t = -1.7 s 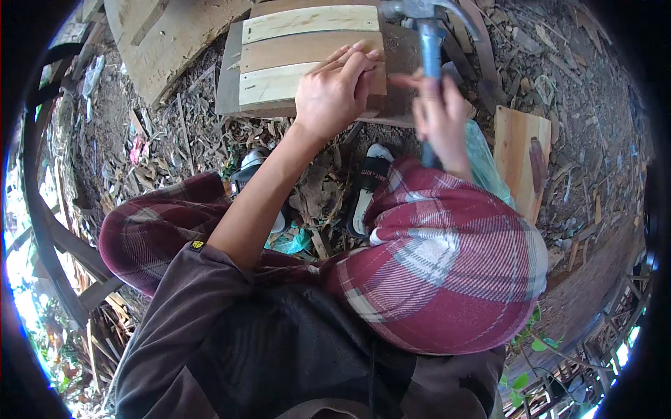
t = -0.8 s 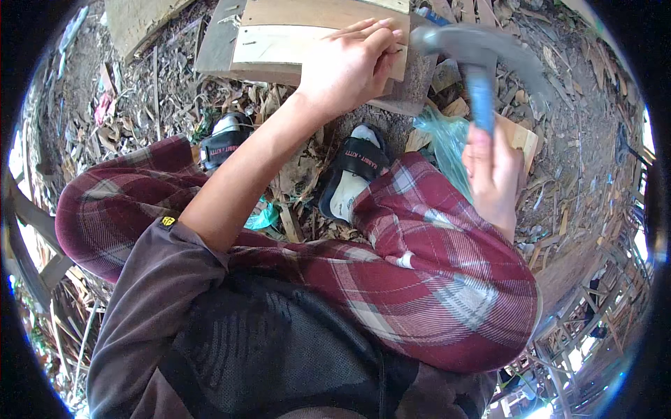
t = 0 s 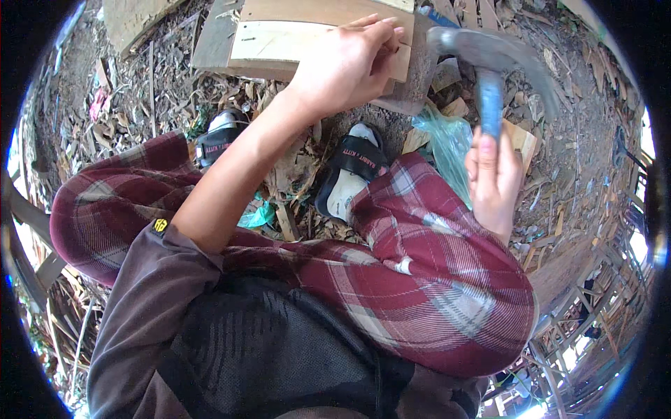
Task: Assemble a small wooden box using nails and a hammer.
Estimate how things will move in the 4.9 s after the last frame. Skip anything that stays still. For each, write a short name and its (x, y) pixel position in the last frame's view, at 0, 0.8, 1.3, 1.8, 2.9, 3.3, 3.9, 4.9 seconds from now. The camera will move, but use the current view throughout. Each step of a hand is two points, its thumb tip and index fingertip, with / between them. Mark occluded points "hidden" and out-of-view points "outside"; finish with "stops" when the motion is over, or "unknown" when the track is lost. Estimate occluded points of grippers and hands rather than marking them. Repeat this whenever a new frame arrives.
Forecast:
claw hammer with blue handle: (490, 92) (469, 94) (477, 93) (507, 104) (449, 85) (466, 86) (446, 86) (451, 92)
left hand: (381, 55)/(387, 38) (392, 81)/(402, 40) (382, 79)/(396, 20) (378, 74)/(395, 20) (380, 80)/(389, 30) (380, 73)/(387, 28) (382, 77)/(390, 27) (378, 76)/(390, 21)
right hand: (481, 134)/(471, 142) (468, 132)/(458, 141) (475, 133)/(461, 139) (487, 141)/(473, 146) (460, 126)/(460, 130) (466, 128)/(460, 136) (450, 125)/(451, 129) (455, 121)/(459, 124)

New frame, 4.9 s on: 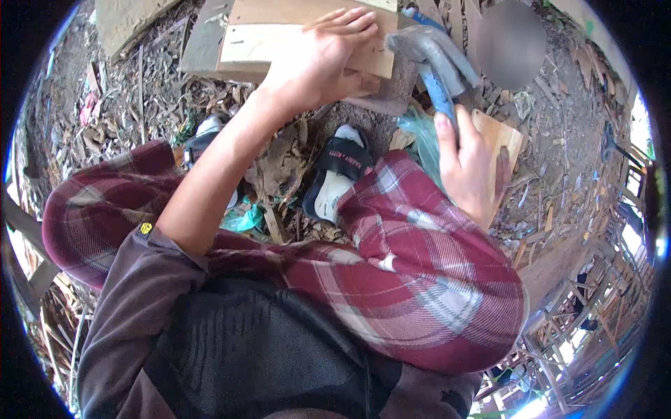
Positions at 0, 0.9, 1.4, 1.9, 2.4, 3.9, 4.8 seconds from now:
claw hammer with blue handle: (437, 88) (435, 82) (498, 84) (442, 79) (493, 85) (458, 103) (461, 78)
left hand: (364, 73)/(376, 19) (373, 78)/(378, 8) (361, 67)/outside (359, 67)/outside (367, 82)/(368, 8) (328, 70)/(351, 42) (191, 23)/(193, 17)
right hand: (441, 117)/(445, 120) (435, 108)/(440, 113) (482, 121)/(470, 120) (450, 108)/(452, 110) (474, 111)/(467, 112) (453, 127)/(433, 137) (451, 108)/(445, 114)

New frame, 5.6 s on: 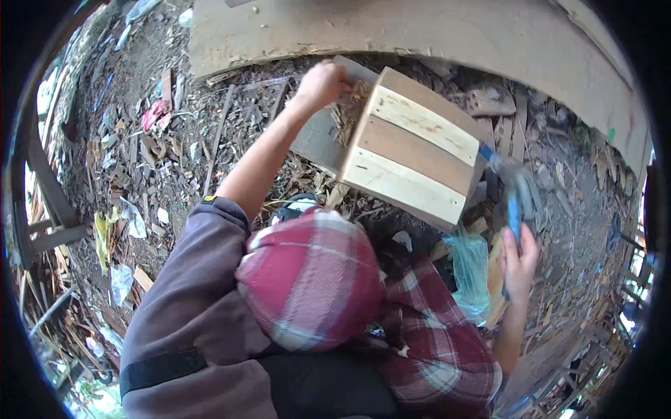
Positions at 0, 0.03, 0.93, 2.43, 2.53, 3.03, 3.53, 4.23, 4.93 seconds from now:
claw hammer with blue handle: (515, 209) (509, 204) (513, 213) (506, 218) (505, 217) (503, 217) (516, 207) (504, 201) (527, 201)
left hand: (343, 86)/(339, 78) (342, 86)/(338, 78) (466, 151)/(463, 143) (458, 157)/(461, 148) (457, 156)/(461, 147) (458, 159)/(463, 150) (456, 158)/(461, 149) (459, 157)/(459, 149) (435, 177)/(450, 107)
right hand: (507, 230)/(505, 237) (502, 225)/(501, 232) (504, 231)/(489, 234) (500, 241)/(481, 248) (499, 240)/(480, 249) (497, 242)/(481, 251) (502, 232)/(487, 240) (494, 229)/(480, 239) (514, 231)/(499, 244)

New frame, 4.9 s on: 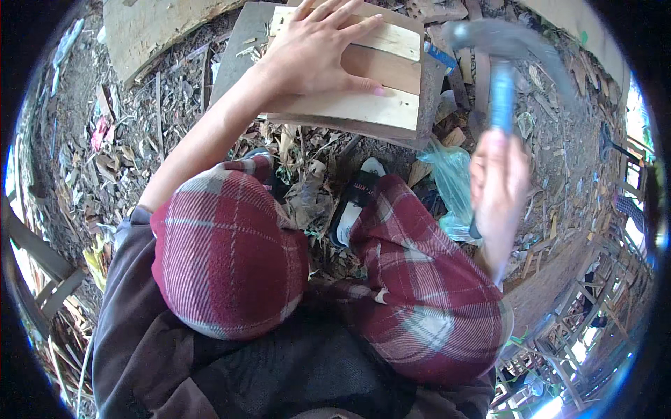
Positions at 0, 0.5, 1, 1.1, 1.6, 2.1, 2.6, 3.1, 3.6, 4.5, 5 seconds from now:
claw hammer with blue handle: (501, 92) (466, 96) (530, 106) (462, 97) (490, 89) (462, 96) (492, 90) (459, 97) (471, 85) (485, 130) (482, 138)
right hand: (493, 131)/(478, 151) (469, 125)/(460, 151) (512, 136)/(491, 150) (462, 122)/(458, 141) (491, 119)/(477, 142) (463, 118)/(459, 139) (488, 121)/(474, 142) (461, 121)/(452, 136) (471, 112)/(464, 129) (492, 152)/(480, 170) (490, 157)/(475, 177)

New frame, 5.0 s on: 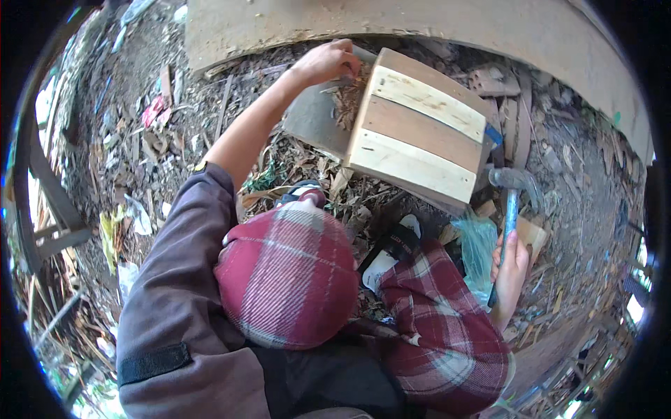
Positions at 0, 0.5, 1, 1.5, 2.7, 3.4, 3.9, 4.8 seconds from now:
small metal nail: hidden (310, 15) (470, 151) (467, 150) (471, 160) stops
left hand: (350, 75)/(354, 69) (304, 14)/(309, 12) (460, 153)/(463, 146) (455, 147)/(463, 139) (462, 156)/(465, 149) (426, 159)/(444, 79) (425, 164)/(434, 83) (427, 163)/(432, 84)
right hand: (515, 231)/(500, 246) (506, 229)/(491, 245) (521, 229)/(497, 241) (511, 227)/(485, 241) (506, 229)/(495, 240) (510, 233)/(495, 242) (508, 231)/(498, 238) (513, 228)/(501, 243)

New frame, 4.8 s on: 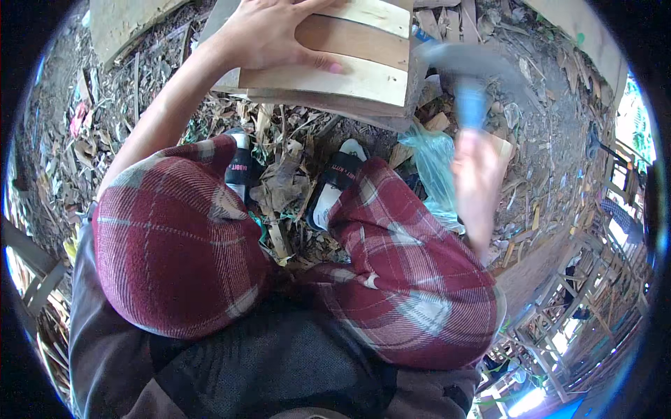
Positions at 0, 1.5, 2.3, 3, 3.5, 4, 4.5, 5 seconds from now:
claw hammer with blue handle: (471, 105) (451, 84) (470, 94) (502, 143) (477, 138) (463, 136) (463, 138) (478, 155)
small slatted wooden box: (327, 42) (327, 42) (327, 42) outside outside (350, 29) (344, 29) (349, 27)
right hand: (469, 130)/(458, 151) (455, 107)/(454, 125) (466, 122)/(452, 130) (494, 161)/(470, 175) (471, 156)/(450, 171) (460, 156)/(436, 171) (462, 158)/(440, 172) (474, 174)/(451, 187)

